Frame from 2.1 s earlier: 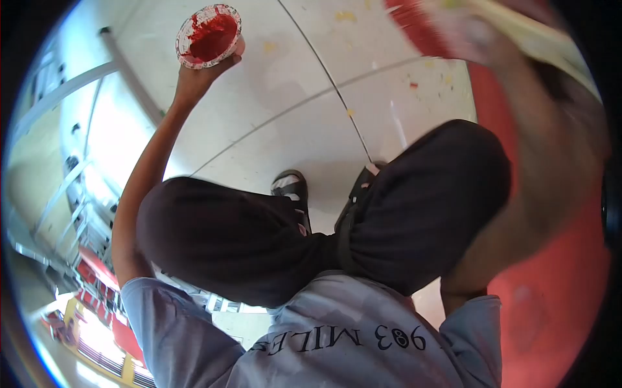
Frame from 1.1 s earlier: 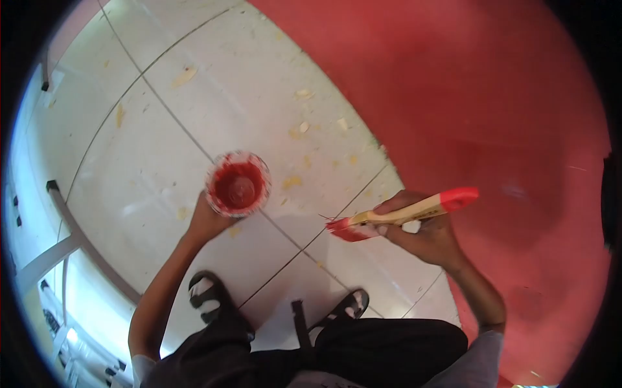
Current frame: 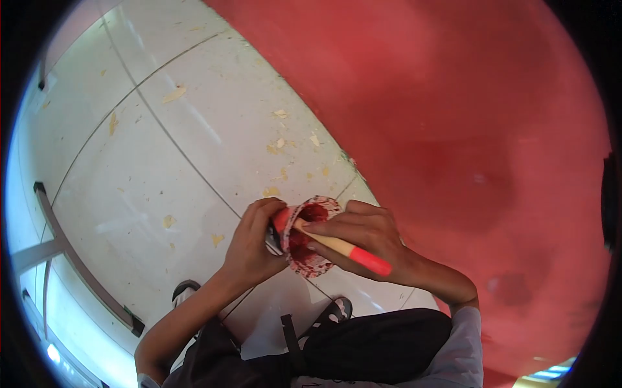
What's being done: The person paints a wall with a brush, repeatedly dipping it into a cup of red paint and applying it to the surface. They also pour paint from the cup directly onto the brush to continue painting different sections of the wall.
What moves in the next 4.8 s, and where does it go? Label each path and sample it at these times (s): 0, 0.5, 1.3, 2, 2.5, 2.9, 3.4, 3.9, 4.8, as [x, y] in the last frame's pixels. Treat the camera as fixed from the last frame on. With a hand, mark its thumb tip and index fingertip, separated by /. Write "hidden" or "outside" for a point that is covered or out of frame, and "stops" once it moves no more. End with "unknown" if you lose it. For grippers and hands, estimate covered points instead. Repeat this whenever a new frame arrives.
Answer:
plastic cup of red paint: [303, 236] [311, 239] [385, 232] [351, 209] [314, 182] [326, 186] [336, 191] [347, 190] [322, 174]
wooden paintbrush with red tip: [326, 241] [342, 242] [442, 220] [474, 233] [459, 205] [421, 218] [429, 221] [436, 228] [416, 190]
left hand: [293, 250]/[284, 205] [314, 257]/[301, 213] [377, 252]/[385, 203] [357, 225]/[346, 194] [330, 201]/[315, 175] [340, 204]/[325, 178] [348, 210]/[335, 182] [358, 210]/[348, 184] [332, 199]/[315, 167]
right hand: [320, 246]/[306, 224] [340, 250]/[330, 227] [456, 218]/[444, 202] [470, 241]/[484, 228] [452, 199]/[459, 190] [429, 208]/[433, 203] [430, 219]/[428, 215] [442, 220]/[441, 215] [424, 188]/[427, 183]

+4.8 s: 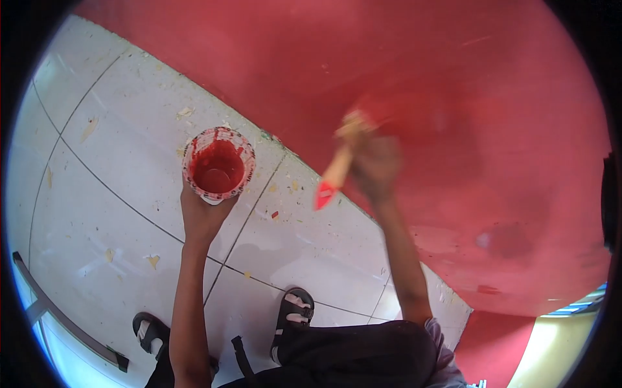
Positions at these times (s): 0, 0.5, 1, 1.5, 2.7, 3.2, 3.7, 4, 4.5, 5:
plastic cup of red paint: [219, 165] [204, 167] [186, 171] [257, 194] [301, 228] [303, 214] [271, 199] [217, 177] [204, 178] [188, 193]
wooden paintbrush with red tip: [345, 150] [334, 126] [317, 126] [385, 199] [320, 233] [343, 216] [350, 204] [355, 182] [363, 185] [295, 181]
left hand: [238, 190]/[210, 158] [220, 190]/[192, 160] [208, 197]/[181, 167] [262, 218]/[239, 180] [308, 242]/[297, 208] [302, 236]/[287, 199] [272, 224]/[250, 186] [232, 202]/[202, 170] [224, 198]/[192, 171] [209, 206]/[184, 185]
right hand: [356, 146]/[357, 138] [338, 127]/[330, 112] [324, 121]/[316, 109] [378, 204]/[383, 187] [321, 242]/[318, 226] [356, 215]/[346, 206] [363, 200]/[352, 186] [347, 179]/[342, 170] [357, 166]/[355, 164] [298, 175]/[289, 167]

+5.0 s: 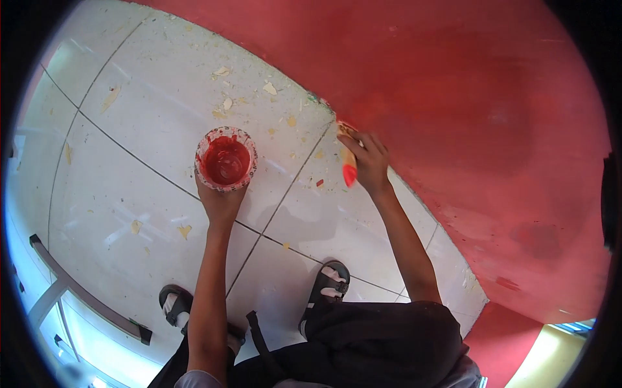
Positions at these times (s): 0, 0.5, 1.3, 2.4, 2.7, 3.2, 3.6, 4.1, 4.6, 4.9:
plastic cup of red paint: [225, 159] [256, 160] [274, 161] [296, 174] [289, 169] [276, 162] [277, 167] [249, 159] [216, 153] [192, 152]
wooden paintbrush with red tip: [347, 150] [406, 148] [419, 161] [391, 169] [455, 171] [465, 178] [438, 151] [375, 128] [327, 130] [360, 125]
left hand: [249, 173]/[221, 150] [277, 175]/[250, 146] [297, 182]/[268, 148] [317, 198]/[293, 159] unknown
right hand: [351, 143]/[342, 135] [400, 141]/[400, 130] [410, 149]/[412, 137] [395, 171]/[391, 161] [439, 170]/[447, 162] [449, 168]/[461, 163] [434, 138]/[438, 133] [378, 131]/[373, 116] [335, 127]/[322, 115] [358, 119]/[351, 99]

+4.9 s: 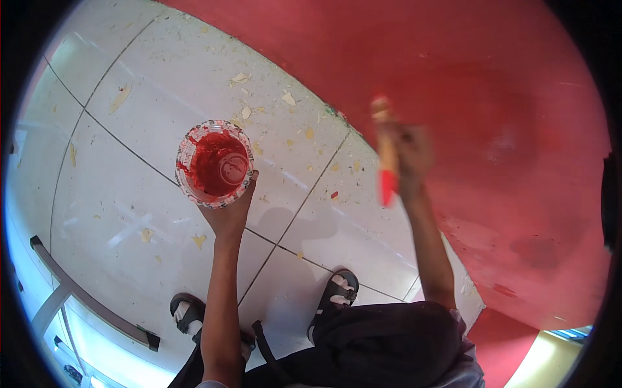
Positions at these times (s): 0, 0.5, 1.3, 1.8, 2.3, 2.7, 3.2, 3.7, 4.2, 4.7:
plastic cup of red paint: [215, 164] [226, 160] [199, 151] [214, 148] [227, 139] [327, 165] [400, 231] [392, 234] [399, 240] [390, 226]
wooden paintbrush with red tip: [385, 145] [342, 130] [351, 112] [335, 131] [353, 173] [422, 255] [460, 264] [429, 253] [428, 250] [436, 242]
left hand: [252, 172]/[217, 153] [259, 170]/[226, 149] [238, 157]/[198, 136] [256, 159]/[213, 135] [277, 156]/[232, 125] [344, 193]/[332, 157] [398, 246]/[402, 207] [390, 248]/[396, 214] [398, 252]/[407, 221] [388, 243]/[392, 211]
right hand: [381, 138]/[379, 121] [350, 123]/[342, 109] [359, 106]/[347, 90] [354, 126]/[336, 114] [359, 178]/[349, 171] [410, 253]/[421, 249] [455, 266]/[463, 258] [428, 257]/[429, 248] [425, 256]/[428, 249] [434, 244]/[439, 234]

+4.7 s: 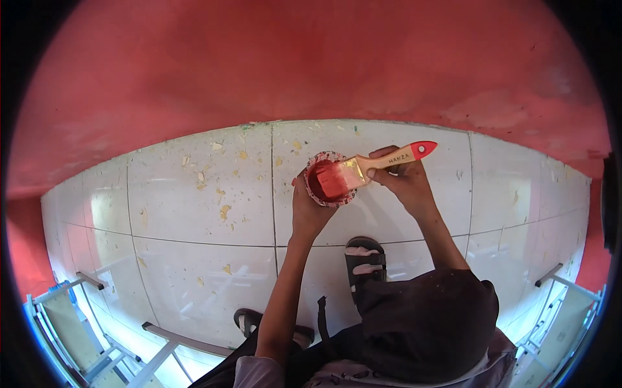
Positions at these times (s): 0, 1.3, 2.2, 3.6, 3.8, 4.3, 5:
plastic cup of red paint: [329, 179] [303, 185] [246, 183] [153, 248] [141, 240] [141, 241] [143, 246]
wooden paintbrush with red tip: [372, 166] [345, 180] [274, 168] [135, 239] [124, 230] [113, 236] [112, 234]
left hand: [345, 196]/[317, 167] [315, 205]/[284, 175] [257, 205]/[228, 174] [170, 274]/[146, 236] [157, 261]/[137, 233] [154, 252]/[136, 237] [152, 246]/[138, 243]
right hand: [369, 170]/[370, 154] [357, 181]/[342, 174] [288, 168]/[275, 159] [127, 238]/[131, 228] [117, 227]/[121, 220] [106, 232]/[111, 226] [106, 230]/[111, 225]

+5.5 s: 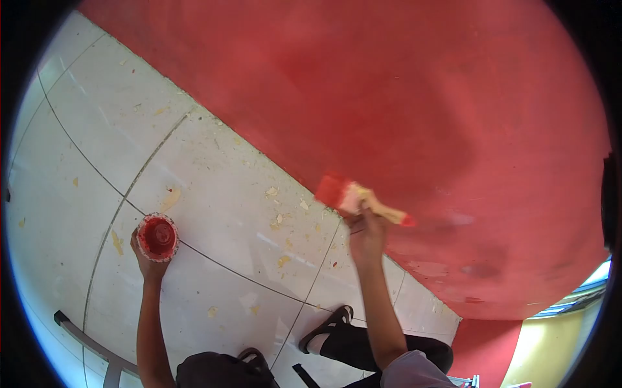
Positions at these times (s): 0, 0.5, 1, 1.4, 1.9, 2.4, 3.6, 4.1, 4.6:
plastic cup of red paint: [157, 238] [156, 236] [154, 236] [155, 235] [155, 236] [153, 237] [148, 237] stops
wooden paintbrush with red tip: [363, 201] [311, 196] [319, 179] [399, 165] [403, 159] [408, 174] [393, 208] [412, 214] [407, 222]
right hand: [365, 203]/[364, 194] [317, 195]/[305, 187] [324, 175]/[317, 168] [375, 154]/[381, 143] [378, 141]/[388, 127] [392, 155]/[397, 150] [377, 199]/[378, 195] [401, 200]/[406, 192] [396, 205]/[398, 200]

